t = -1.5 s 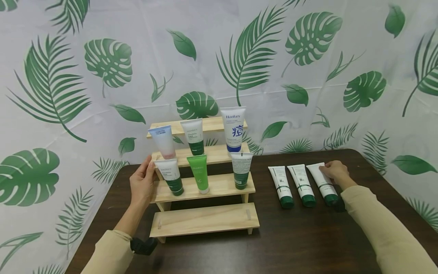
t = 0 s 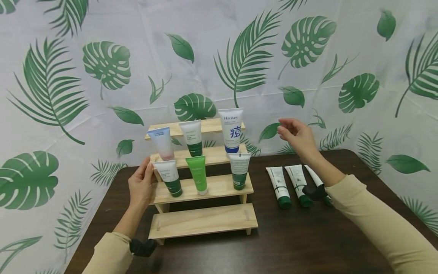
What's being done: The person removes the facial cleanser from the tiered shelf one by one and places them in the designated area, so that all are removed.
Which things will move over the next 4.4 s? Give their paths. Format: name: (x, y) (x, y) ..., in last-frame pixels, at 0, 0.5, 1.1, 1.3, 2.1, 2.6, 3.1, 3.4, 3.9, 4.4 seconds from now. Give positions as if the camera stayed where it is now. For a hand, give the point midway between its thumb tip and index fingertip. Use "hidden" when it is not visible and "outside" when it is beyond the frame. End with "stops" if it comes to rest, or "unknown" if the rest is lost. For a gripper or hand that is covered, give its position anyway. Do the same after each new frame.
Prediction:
white tube with blue lettering and band: (231, 131) (231, 131) (231, 131) (231, 131) (231, 131) (231, 131) (240, 129) (253, 128) (278, 132) (304, 143)
right hand: (280, 125) (254, 119) (245, 118) (243, 118) (239, 120) (239, 121) (249, 120) (263, 118) (288, 122) (314, 130)

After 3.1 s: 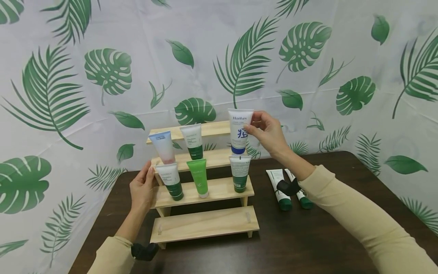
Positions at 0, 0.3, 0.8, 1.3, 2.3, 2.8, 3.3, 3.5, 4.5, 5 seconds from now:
white tube with blue lettering and band: (240, 132) (253, 130) (278, 134) (304, 145) (345, 172) (344, 178) (342, 179) stops
right hand: (248, 123) (262, 120) (287, 124) (312, 132) (347, 157) (347, 165) (345, 167) (344, 168) (347, 170) (348, 171)

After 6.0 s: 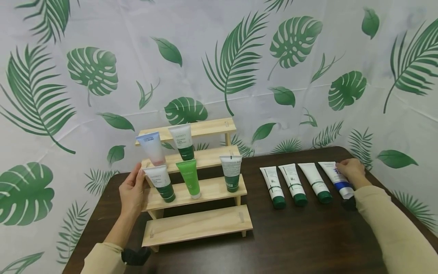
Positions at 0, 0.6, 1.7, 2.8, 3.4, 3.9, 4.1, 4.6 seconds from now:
right hand: (342, 165) (317, 133) (217, 126) (190, 132) (187, 133) (186, 132) (186, 133) (193, 130)

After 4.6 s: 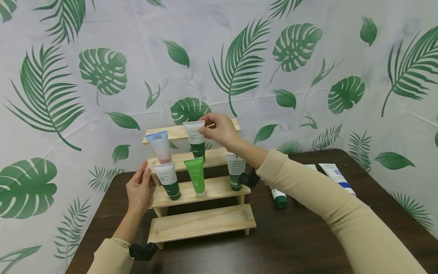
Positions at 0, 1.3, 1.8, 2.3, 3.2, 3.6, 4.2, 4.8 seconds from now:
half white, half dark green tube: (196, 139) (272, 127) (295, 138) (321, 146) (354, 161) (356, 166) (354, 172) (352, 175)
right hand: (201, 127) (281, 114) (304, 125) (331, 131) (359, 145) (360, 150) (357, 156) (355, 159)

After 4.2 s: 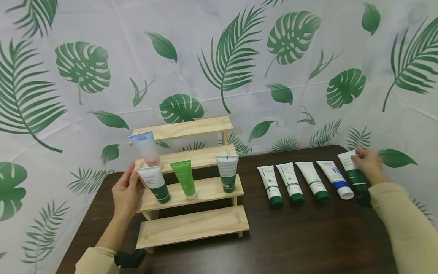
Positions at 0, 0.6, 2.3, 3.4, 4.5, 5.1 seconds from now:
right hand: (357, 153) (354, 157) (357, 160) (264, 108) (169, 129) (155, 134)

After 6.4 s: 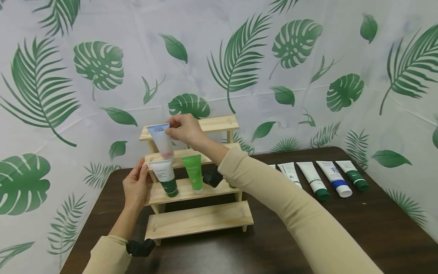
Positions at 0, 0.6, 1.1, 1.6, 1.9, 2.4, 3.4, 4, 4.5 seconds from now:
pale blue and pink tube: (162, 141) (188, 130) (234, 124) (270, 151) (280, 180) (288, 212) (289, 235) (291, 236) (291, 237)
right hand: (168, 129) (196, 118) (244, 114) (281, 140) (289, 166) (291, 193) (290, 216) stops

